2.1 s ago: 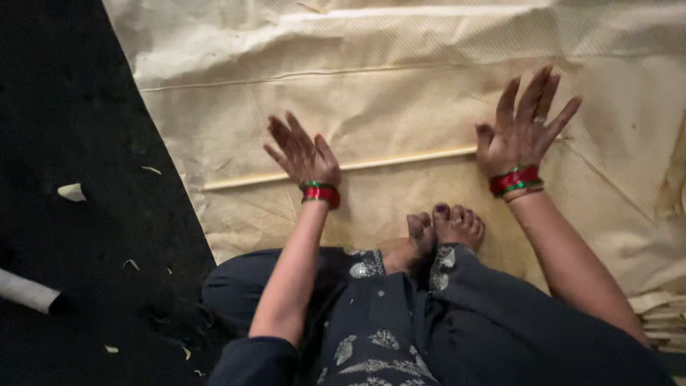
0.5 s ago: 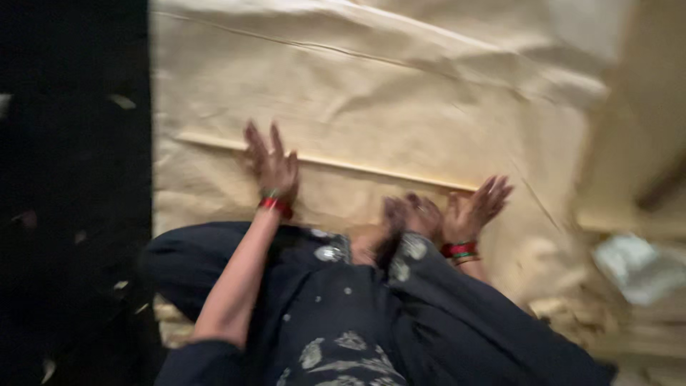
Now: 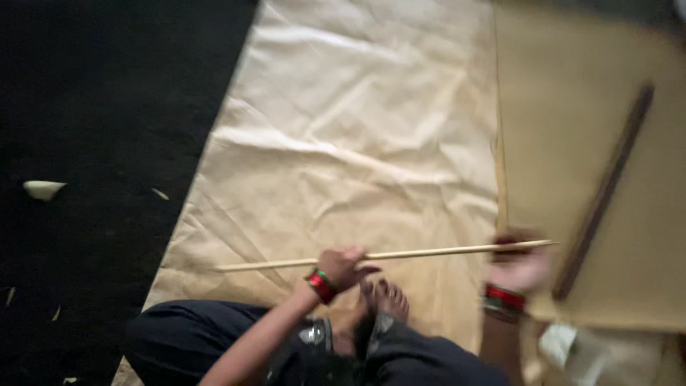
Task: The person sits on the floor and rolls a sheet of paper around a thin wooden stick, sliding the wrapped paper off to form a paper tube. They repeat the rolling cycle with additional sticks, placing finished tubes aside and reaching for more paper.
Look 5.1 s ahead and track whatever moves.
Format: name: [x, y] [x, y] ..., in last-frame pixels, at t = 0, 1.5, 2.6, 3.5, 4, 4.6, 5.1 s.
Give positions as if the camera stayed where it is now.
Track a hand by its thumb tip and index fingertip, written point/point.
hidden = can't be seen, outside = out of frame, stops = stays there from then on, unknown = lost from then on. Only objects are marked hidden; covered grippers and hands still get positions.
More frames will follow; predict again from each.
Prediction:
rolled paper tube: [384, 255] [238, 322] outside hidden hidden hidden hidden
thin metal rod: [397, 254] [495, 252] [444, 175] stops
tan paper sheet: [590, 172] [590, 172] [590, 172] [590, 172] [590, 172] [622, 208] [621, 196]
dark wooden bar: [603, 193] [603, 193] [603, 193] [603, 193] [603, 193] [603, 193] [629, 186]
left hand: [376, 267]/[360, 261] [241, 317]/[233, 315] [349, 265]/[362, 265] [339, 263]/[353, 257] [414, 252]/[423, 238] [520, 256]/[509, 251] [513, 254]/[500, 257]
right hand: [552, 235]/[533, 229] outside outside [579, 329]/[588, 333] [503, 267]/[503, 267] [525, 273]/[528, 277] [553, 269]/[586, 277]

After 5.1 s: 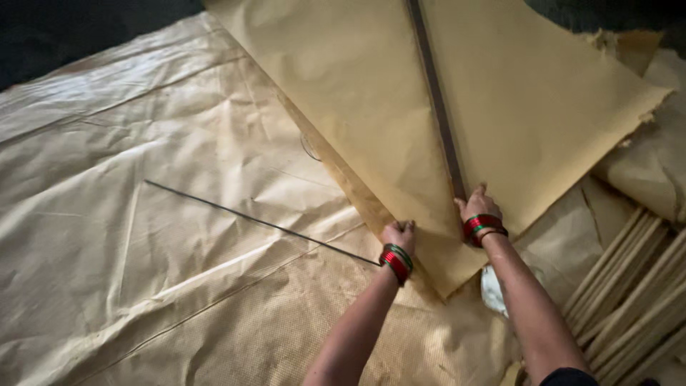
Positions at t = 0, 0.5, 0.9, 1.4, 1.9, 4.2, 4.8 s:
thin metal rod: [264, 223] [264, 223] [302, 240] [352, 261] [381, 314] [211, 336] [223, 348]
tan paper sheet: [439, 107] [410, 114] [278, 211] [212, 277] [169, 314] [168, 218] [180, 255]
dark wooden bar: [435, 96] [444, 64] [425, 83] [240, 325] stops
left hand: [414, 214]/[409, 224] [326, 199]/[327, 208] [148, 345]/[157, 347] outside outside [170, 194]/[165, 174] [188, 360]/[188, 350]
right hand: [456, 199]/[486, 181] [460, 154]/[472, 157] [456, 174]/[470, 171] [378, 270]/[380, 248] [444, 283]/[444, 279] [324, 353]/[318, 313] [334, 312]/[326, 302]

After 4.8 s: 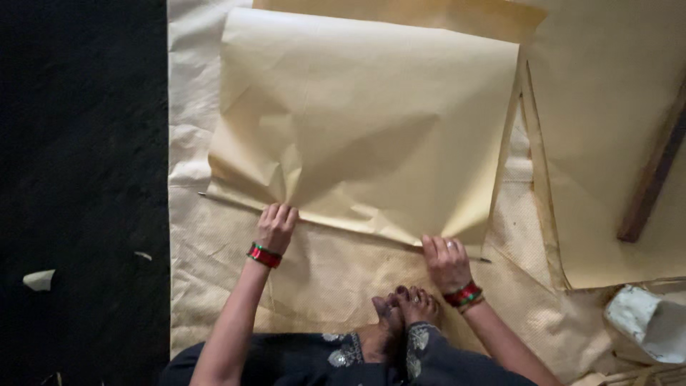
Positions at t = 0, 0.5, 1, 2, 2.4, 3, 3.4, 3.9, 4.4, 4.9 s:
thin metal rod: [343, 226] [356, 238] [355, 243] [352, 249] [350, 248] [348, 248] [346, 249] [351, 247] [353, 245] [357, 256]
tan paper sheet: [362, 129] [335, 129] [335, 131] [332, 158] [337, 163] [332, 167] [332, 168] [334, 171] [340, 169] [350, 176]
left hand: [291, 216]/[294, 209] [314, 242]/[310, 222] [325, 241]/[307, 212] [303, 255]/[290, 249] [316, 252]/[301, 244] [288, 258]/[270, 256] [337, 249]/[319, 238] [275, 259]/[260, 254] [273, 254]/[268, 256] [327, 256]/[322, 252]
right hand: [428, 246]/[426, 233] [411, 242]/[421, 213] [397, 250]/[416, 215] [425, 237]/[431, 230] [390, 233]/[393, 235] [409, 235]/[420, 236] [363, 248]/[366, 242] [442, 236]/[457, 227] [455, 233]/[459, 235] [348, 257]/[344, 251]

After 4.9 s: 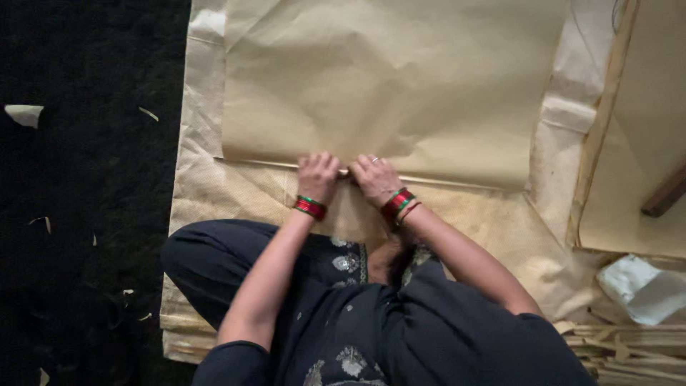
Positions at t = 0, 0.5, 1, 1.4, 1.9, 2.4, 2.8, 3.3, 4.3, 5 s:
thin metal rod: [370, 175] [365, 175] [365, 172] [366, 165] [367, 164] [368, 174] [365, 175] [367, 173] [377, 159] [375, 181]
tan paper sheet: [386, 86] [379, 94] [378, 91] [382, 88] [382, 90] [386, 93] [380, 97] [380, 98] [388, 95] [391, 107]
left hand: [339, 167]/[335, 161] [282, 167]/[273, 162] [282, 160]/[279, 161] [284, 154]/[275, 142] [309, 156]/[270, 138] [320, 165]/[311, 156] [299, 162]/[299, 158] [282, 164]/[274, 161] [305, 141]/[263, 122] [368, 186]/[363, 180]
right hand: [360, 174]/[357, 167] [443, 189]/[455, 184] [452, 185]/[455, 176] [446, 187]/[456, 165] [431, 168]/[475, 143] [425, 181]/[441, 159] [427, 187]/[435, 179] [474, 186]/[490, 186] [458, 143]/[503, 132] [397, 179]/[423, 150]

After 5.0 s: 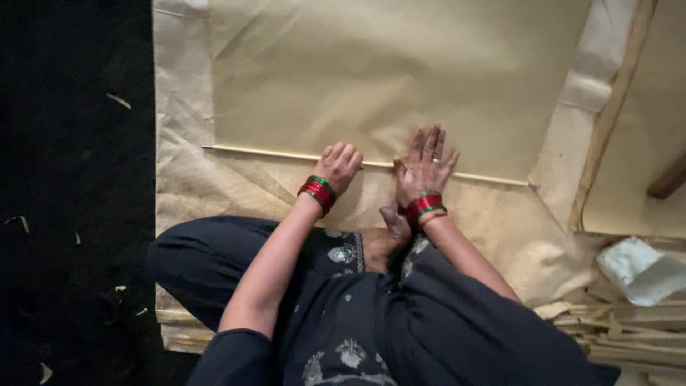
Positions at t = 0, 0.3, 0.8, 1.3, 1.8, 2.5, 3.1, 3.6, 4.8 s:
thin metal rod: [370, 163] [371, 154] [375, 156] [373, 132] [384, 169] [373, 179] [372, 152] [374, 161] [365, 185]
tan paper sheet: [386, 81] [385, 76] [383, 76] [380, 55] [394, 75] [391, 91] [397, 80] [394, 102] [373, 141]
left hand: [362, 168]/[357, 162] [365, 159]/[359, 149] [373, 155]/[368, 146] [381, 134]/[373, 124] [380, 171]/[376, 156] [382, 181]/[376, 175] [380, 153]/[378, 145] [375, 162]/[374, 154] [367, 185]/[367, 178]
right hand: [393, 159]/[420, 128] [398, 131]/[423, 93] [405, 132]/[436, 97] [413, 78]/[449, 36] [434, 146]/[458, 116] [454, 178]/[482, 151] [463, 130]/[502, 105] [469, 126]/[512, 106] [444, 191]/[472, 165]

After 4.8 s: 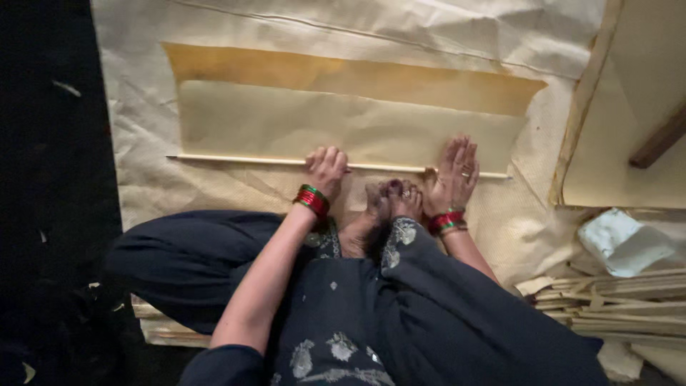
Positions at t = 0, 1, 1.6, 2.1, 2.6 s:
thin metal rod: [343, 165] [358, 154] [330, 158] [331, 150] [345, 110]
tan paper sheet: [348, 118] [360, 135] [332, 146] [335, 147] [347, 109]
left hand: [346, 165]/[344, 158] [347, 154]/[348, 147] [342, 158]/[342, 149] [340, 127]/[323, 98] [339, 72]/[313, 32]
right hand: [424, 167]/[452, 138] [440, 126]/[473, 100] [451, 134]/[465, 83] [363, 95]/[398, 57] [366, 55]/[403, 21]

